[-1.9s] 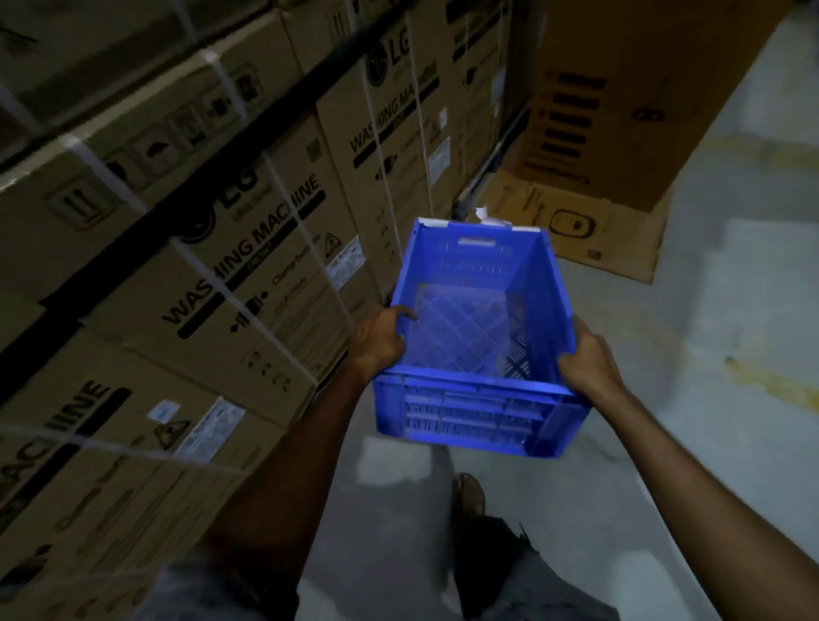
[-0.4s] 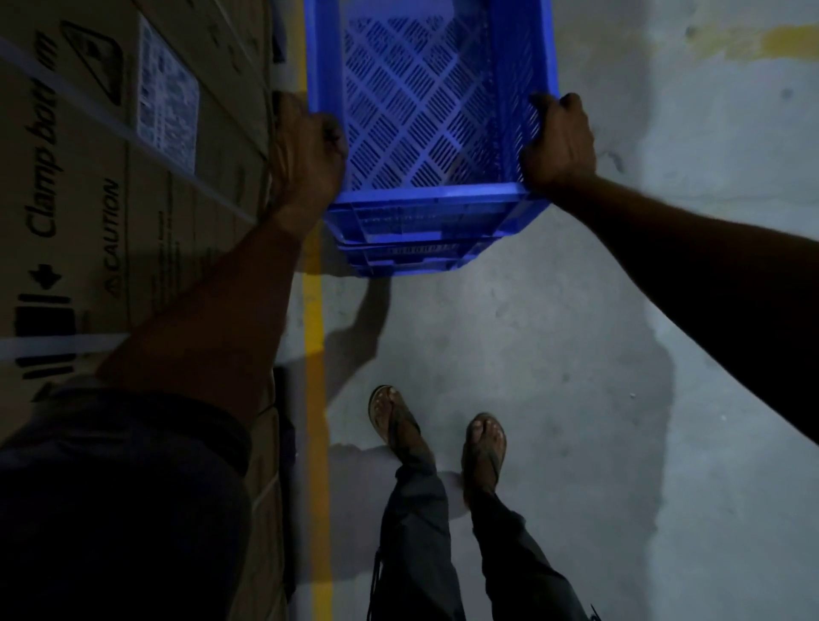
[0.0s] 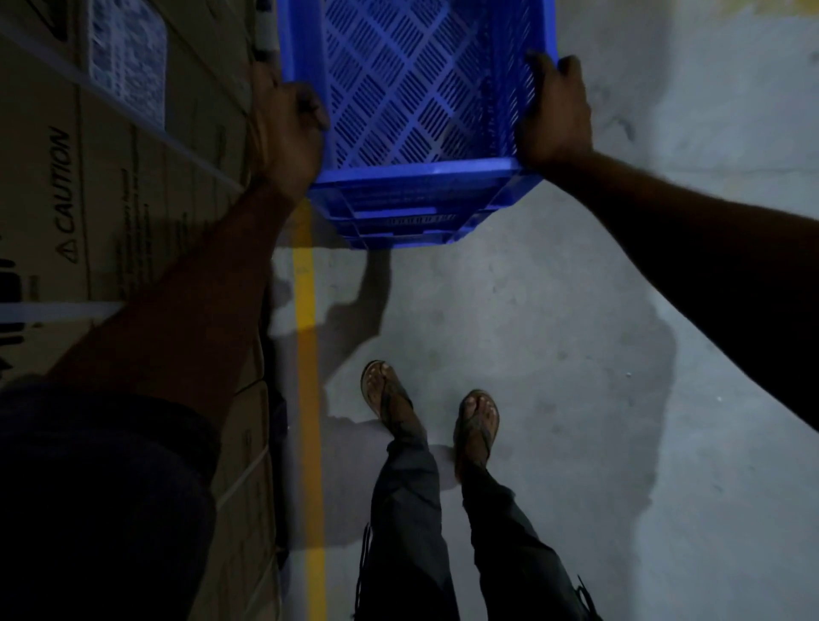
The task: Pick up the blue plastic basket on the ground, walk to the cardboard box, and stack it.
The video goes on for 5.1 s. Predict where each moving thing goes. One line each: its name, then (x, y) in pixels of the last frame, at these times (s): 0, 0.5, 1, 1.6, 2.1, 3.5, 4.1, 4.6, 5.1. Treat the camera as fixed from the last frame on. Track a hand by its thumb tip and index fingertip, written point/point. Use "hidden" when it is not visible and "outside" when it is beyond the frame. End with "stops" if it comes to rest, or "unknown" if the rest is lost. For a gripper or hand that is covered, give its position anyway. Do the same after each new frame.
blue plastic basket with white tape on rim: (416, 90) (417, 102) (412, 102) (415, 118) (472, 32) stops
left hand: (303, 112)/(316, 122) (303, 129)/(323, 136) (373, 190)/(350, 178) (364, 207)/(347, 176) (448, 264)/(420, 159) unknown

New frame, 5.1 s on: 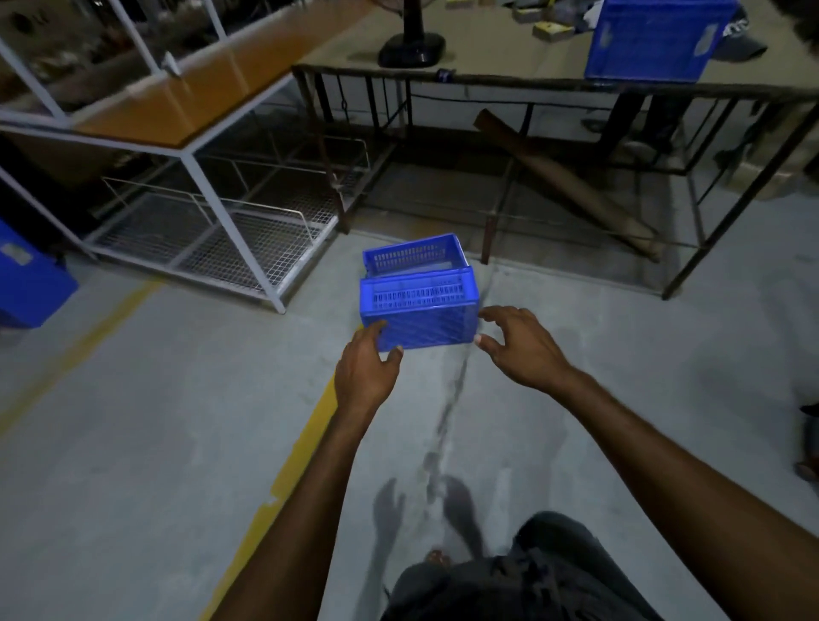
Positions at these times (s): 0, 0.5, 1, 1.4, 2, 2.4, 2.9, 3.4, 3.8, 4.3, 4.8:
blue plastic basket with lattice bottom: (420, 311) (420, 311) (420, 311) (412, 308) (396, 330) (410, 347) (419, 364) (398, 491) outside outside outside
left hand: (398, 347)/(383, 322) (428, 278)/(421, 276) (482, 261)/(479, 260) (476, 283)/(468, 281) (464, 292)/(457, 299) (443, 311)/(432, 319) (439, 310)/(422, 320) (536, 502)/(517, 527) outside unknown
right hand: (479, 335)/(482, 311) (476, 262)/(467, 255) (505, 250)/(490, 254) (476, 266)/(466, 262) (471, 300)/(457, 295) (470, 299)/(463, 305) (473, 283)/(465, 290) (489, 334)/(440, 334) (550, 592)/(495, 597) outside unknown

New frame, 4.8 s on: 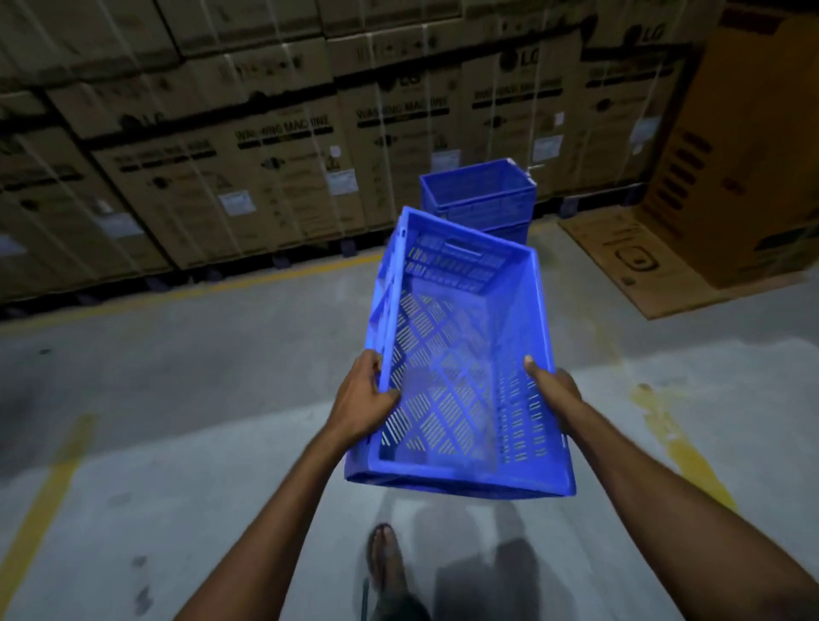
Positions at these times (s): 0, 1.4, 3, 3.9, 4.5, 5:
blue plastic basket with lattice bottom: (458, 359) (406, 139) (474, 139) hidden hidden hidden
left hand: (394, 392)/(382, 374) (364, 107)/(355, 114) (454, 115)/(466, 104) unknown
right hand: (521, 353)/(531, 384) (434, 141)/(447, 141) (460, 126)/(475, 134) unknown

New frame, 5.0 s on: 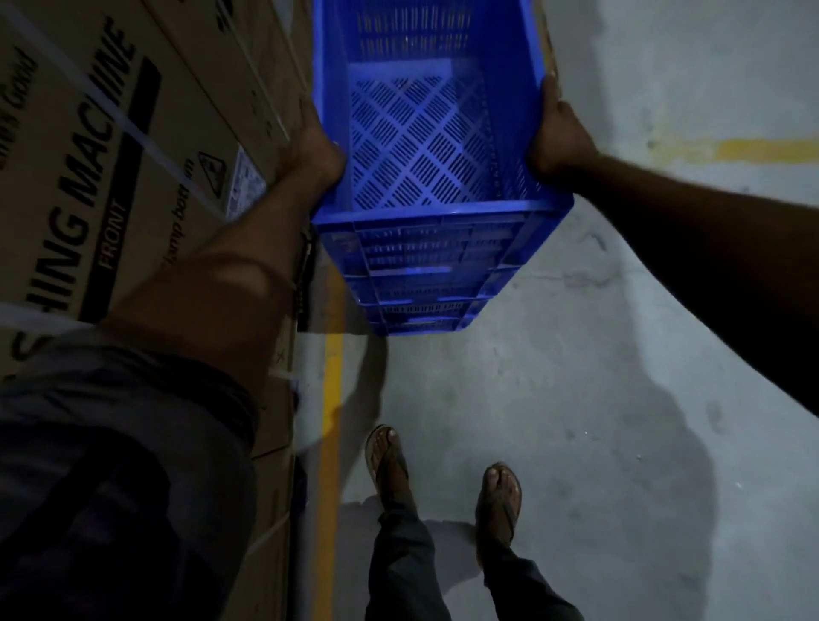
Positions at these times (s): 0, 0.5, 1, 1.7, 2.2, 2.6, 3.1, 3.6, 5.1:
blue plastic basket with lattice bottom: hidden (430, 136) (433, 137) (432, 154) (431, 118) (431, 118) (431, 118) hidden hidden

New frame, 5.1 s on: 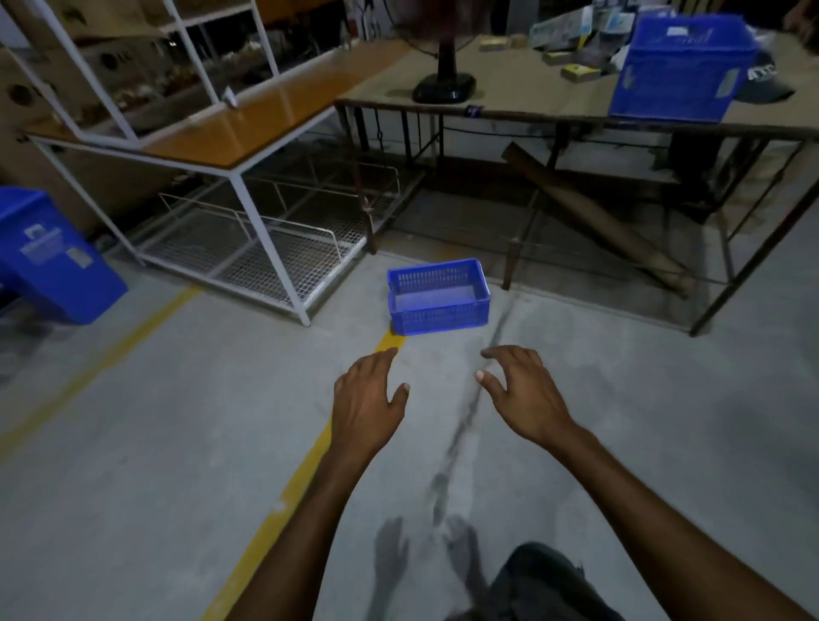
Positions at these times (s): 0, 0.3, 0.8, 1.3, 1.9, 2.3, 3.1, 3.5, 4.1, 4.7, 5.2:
blue plastic basket with broken rim: (438, 297) (438, 297) (438, 297) (438, 297) (438, 297) (440, 297) (429, 329) (415, 320) (397, 296) (319, 366) (221, 587)
left hand: (403, 379)/(392, 345) (399, 281)/(389, 259) (383, 235)/(374, 227) (361, 210)/(362, 205) (358, 241)/(364, 238) (370, 279)/(375, 274) (377, 313)/(377, 305) (390, 273)/(388, 273) (364, 221)/(366, 226) (312, 267)/(318, 262) (257, 409)/(274, 408)
right hand: (481, 367)/(484, 350) (454, 277)/(455, 269) (424, 235)/(426, 236) (391, 224)/(396, 229) (380, 266)/(386, 269) (394, 300)/(406, 309) (394, 347)/(400, 357) (415, 317)/(410, 333) (356, 284)/(352, 296) (216, 361)/(210, 369) (42, 564)/(22, 611)

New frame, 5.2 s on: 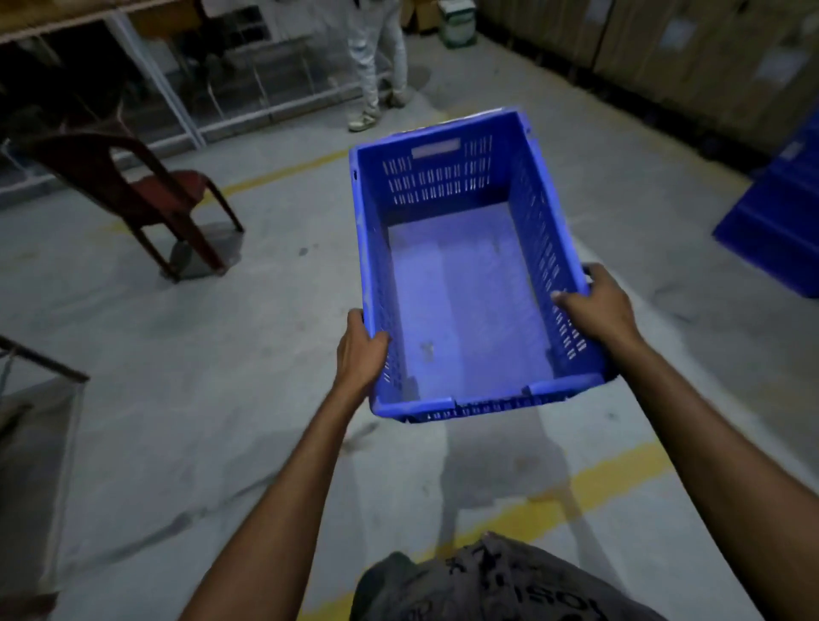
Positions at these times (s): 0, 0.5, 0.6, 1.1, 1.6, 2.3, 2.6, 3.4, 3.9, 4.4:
blue plastic basket with broken rim: (467, 269) (517, 233) (526, 218) (619, 155) (692, 90) outside outside outside outside outside
left hand: (387, 328)/(374, 321) (449, 218)/(438, 204) (463, 201)/(460, 185) (562, 137)/(571, 124) (626, 90)/(630, 78) (678, 18)/(677, 6) (711, 0)/outside outside outside outside
right hand: (560, 289)/(572, 277) (591, 233)/(591, 219) (603, 223)/(605, 208) (686, 177)/(695, 164) (752, 117)/(766, 106) (785, 28)/(811, 16) outside outside outside outside

